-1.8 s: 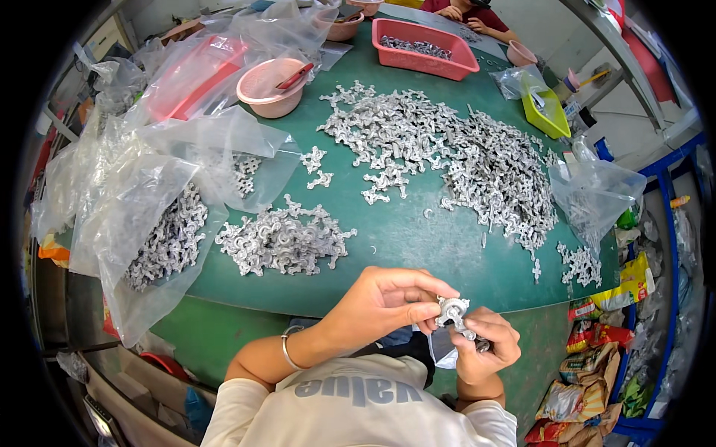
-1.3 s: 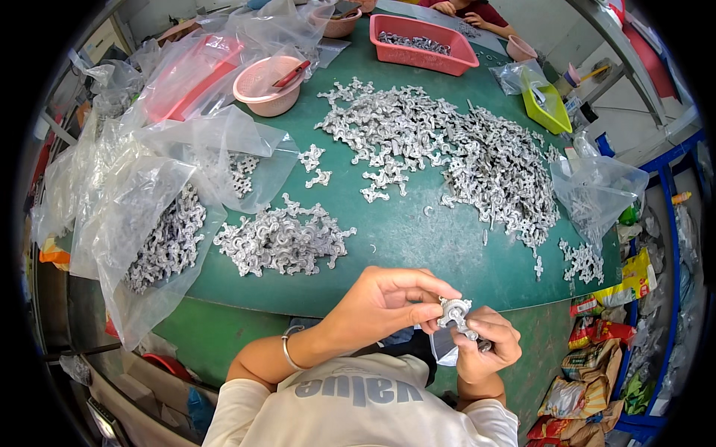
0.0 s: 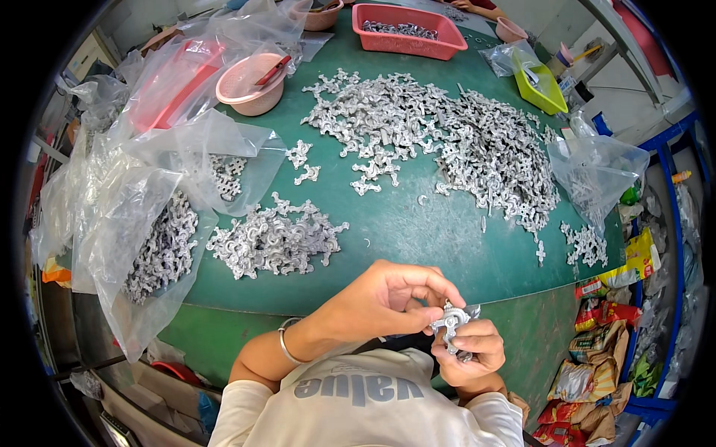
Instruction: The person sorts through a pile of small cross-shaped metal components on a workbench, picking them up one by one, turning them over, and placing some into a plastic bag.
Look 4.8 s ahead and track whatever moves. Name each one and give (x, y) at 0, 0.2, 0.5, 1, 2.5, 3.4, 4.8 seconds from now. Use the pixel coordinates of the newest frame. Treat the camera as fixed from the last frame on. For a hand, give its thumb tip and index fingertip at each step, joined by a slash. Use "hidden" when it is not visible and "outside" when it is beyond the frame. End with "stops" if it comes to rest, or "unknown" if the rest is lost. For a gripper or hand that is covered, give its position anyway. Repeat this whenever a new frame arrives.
handful of metal cross parts: (464, 355) (475, 348) (464, 337) (464, 336) (461, 328) (501, 278) (496, 203)
cross-shaped metal part: (452, 321) (453, 314) (449, 308) (441, 303) (446, 296) hidden hidden
left hand: (439, 318)/(460, 305) (440, 310)/(455, 298) (433, 296)/(432, 299) (436, 286)/(430, 294) (434, 283)/(427, 292) (381, 196)/(365, 163) (440, 216)/(455, 195)
right hand: (416, 353)/(454, 338) (434, 344)/(465, 329) (472, 317)/(469, 313) (468, 309)/(462, 306) (481, 300)/(469, 303) (526, 258)/(508, 240) (490, 204)/(495, 188)

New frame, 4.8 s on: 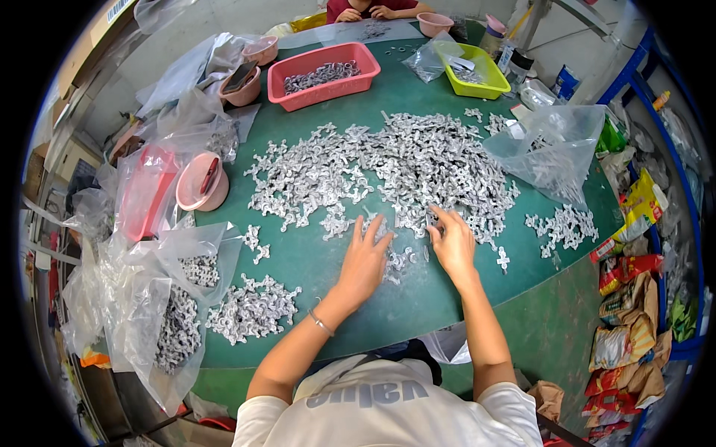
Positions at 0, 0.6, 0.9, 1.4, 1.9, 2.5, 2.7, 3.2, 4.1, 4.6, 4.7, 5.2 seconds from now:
handful of metal cross parts: (439, 227) (443, 290) (450, 297) (453, 304) (451, 310) (445, 300) (446, 302) (444, 299) (460, 307) stops
cross-shaped metal part: hidden (416, 271) (414, 292) (416, 300) (420, 305) hidden hidden hidden hidden hidden hidden hidden
cross-shaped metal part: hidden hidden hidden hidden hidden hidden hidden (391, 271) (429, 309) stops
small heap of metal cross parts: (386, 240) (375, 250) stops
left hand: (383, 257)/(391, 235) (397, 285)/(393, 260) (397, 304)/(398, 288) (399, 303)/(401, 301) (401, 305)/(406, 307) (404, 303)/(403, 293) (391, 277)/(386, 261) (394, 275)/(394, 264) (409, 324)/(413, 302) (409, 329)/(410, 313) (408, 330)/(410, 316) (401, 323)/(406, 326)
right hand: (432, 229)/(434, 212) (435, 268)/(425, 259) (433, 294)/(424, 280) (436, 297)/(432, 307) (441, 301)/(435, 307) (455, 273)/(448, 288) (450, 273)/(442, 278) (435, 282)/(431, 270) (444, 301)/(440, 299) (446, 304)/(441, 304) stops

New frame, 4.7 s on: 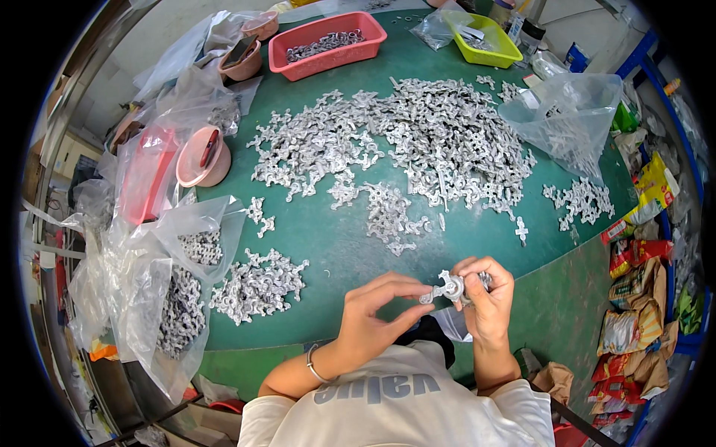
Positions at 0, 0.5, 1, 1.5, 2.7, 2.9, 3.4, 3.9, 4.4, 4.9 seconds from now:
handful of metal cross parts: (482, 282) (482, 280) (481, 278) (476, 277) (454, 268) (465, 280) (476, 292) (480, 297) (486, 293) (486, 286)
cross-shaped metal part: hidden hidden hidden hidden (418, 265) (428, 280) (434, 291) (440, 294) (448, 290) (443, 275)
left hand: (425, 305)/(427, 288) (417, 296)/(423, 300) (416, 290)/(426, 299) (420, 291)/(432, 292) (404, 275)/(407, 254) (411, 293)/(418, 269) (415, 301)/(420, 278) (420, 303)/(426, 279) (428, 302)/(434, 277) (422, 284)/(427, 265)
right hand: (466, 275)/(461, 277) (463, 272)/(464, 280) (465, 269)/(463, 277) (476, 259)/(469, 268) (438, 259)/(431, 243) (446, 278)/(440, 268) (452, 296)/(450, 282) (455, 299)/(458, 286) (462, 295)/(467, 282) (465, 282)/(460, 268)

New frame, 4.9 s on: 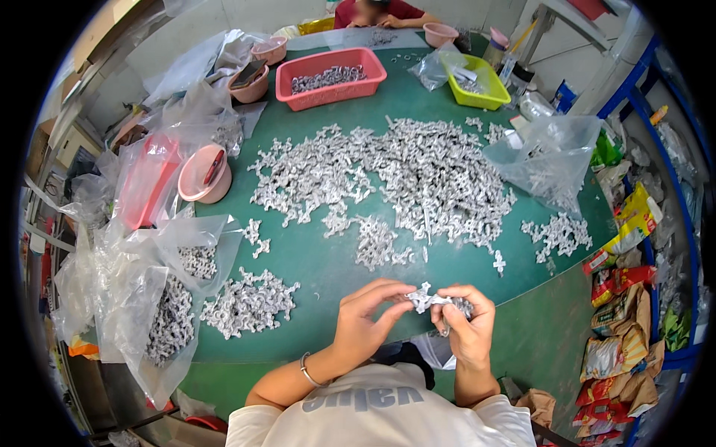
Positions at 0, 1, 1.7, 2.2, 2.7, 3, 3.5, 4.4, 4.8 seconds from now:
handful of metal cross parts: (462, 308) hidden hidden (466, 195) (430, 260) (421, 256) (427, 270) (442, 303) (452, 314)
cross-shaped metal part: (424, 298) (488, 135) (485, 124) hidden hidden hidden hidden hidden hidden
cross-shaped metal part: hidden hidden hidden hidden (402, 256) (402, 256) (406, 258) (406, 300) (410, 305)
left hand: (405, 306)/(410, 289) (357, 261)/(358, 244) (354, 258)/(356, 243) (374, 280)/(378, 265) (378, 307)/(380, 292) unknown
right hand: (443, 305)/(439, 293) (488, 128)/(491, 130) (488, 127)/(485, 121) (476, 171)/(458, 167) (420, 263)/(422, 244) (415, 257)/(415, 251) (419, 261)/(422, 255) (424, 303)/(422, 299) (425, 317)/(429, 304)

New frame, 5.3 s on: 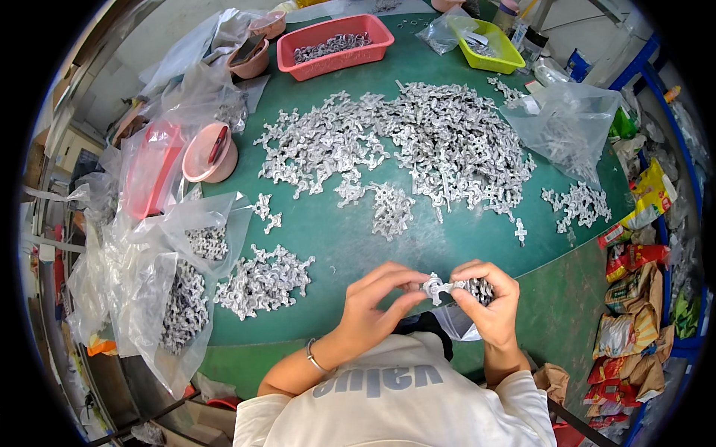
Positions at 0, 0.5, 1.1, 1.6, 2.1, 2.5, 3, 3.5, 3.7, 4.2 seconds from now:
handful of metal cross parts: (479, 291) (471, 283) (466, 287) (464, 287) (449, 294) (452, 288) (509, 288) (493, 277) (484, 274) (481, 270)
small metal fragment: hidden hidden hidden hidden hidden hidden (462, 270) (420, 239) (388, 213) hidden
left hand: (415, 295)/(423, 272) (419, 282)/(426, 279) (415, 275)/(423, 288) (415, 274)/(423, 285) (420, 279)/(427, 280) (411, 277)/(411, 272) (461, 278)/(462, 263) (418, 234)/(422, 227) (378, 206)/(383, 202) (350, 90)/(346, 76)
right hand: (451, 292)/(455, 278) (455, 273)/(455, 279) (455, 273)/(454, 281) (457, 271)/(453, 280) (454, 271)/(438, 270) (465, 262)/(456, 267) (532, 262)/(522, 279) (510, 254)/(504, 263) (499, 249)/(495, 257) (496, 246)/(488, 258)

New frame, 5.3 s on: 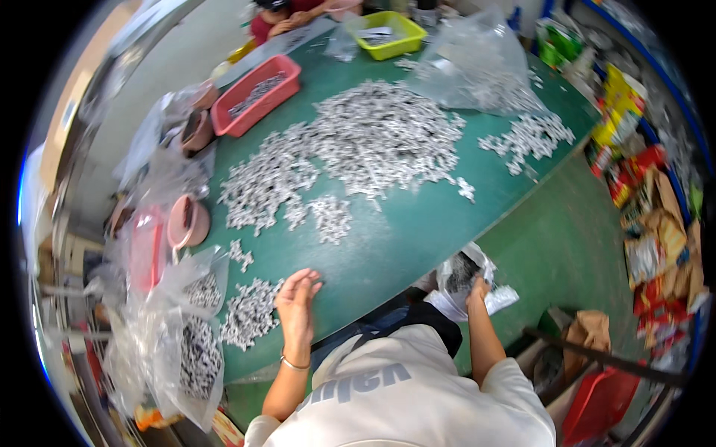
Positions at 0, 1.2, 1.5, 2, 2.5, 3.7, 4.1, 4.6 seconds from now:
small heap of metal cross parts: (331, 219) (343, 230) (336, 232) (336, 232) (314, 240) (271, 247) stops
small bunch of metal cross parts: hidden (367, 229) (349, 271) (336, 273) (327, 281) (334, 296) (333, 295) (329, 293)
left hand: (307, 279)/(308, 270) (336, 307)/(336, 292) (337, 286)/(330, 262) (329, 277)/(328, 260) (316, 274)/(327, 266) (324, 283)/(335, 276) (326, 285)/(334, 273) (322, 284)/(328, 273)
right hand: (476, 271)/(482, 276) (366, 235)/(368, 230) (353, 273)/(350, 260) (356, 261)/(348, 247) (335, 242)/(327, 231) (367, 232)/(368, 228) (350, 240)/(352, 233) (336, 236)/(337, 237)

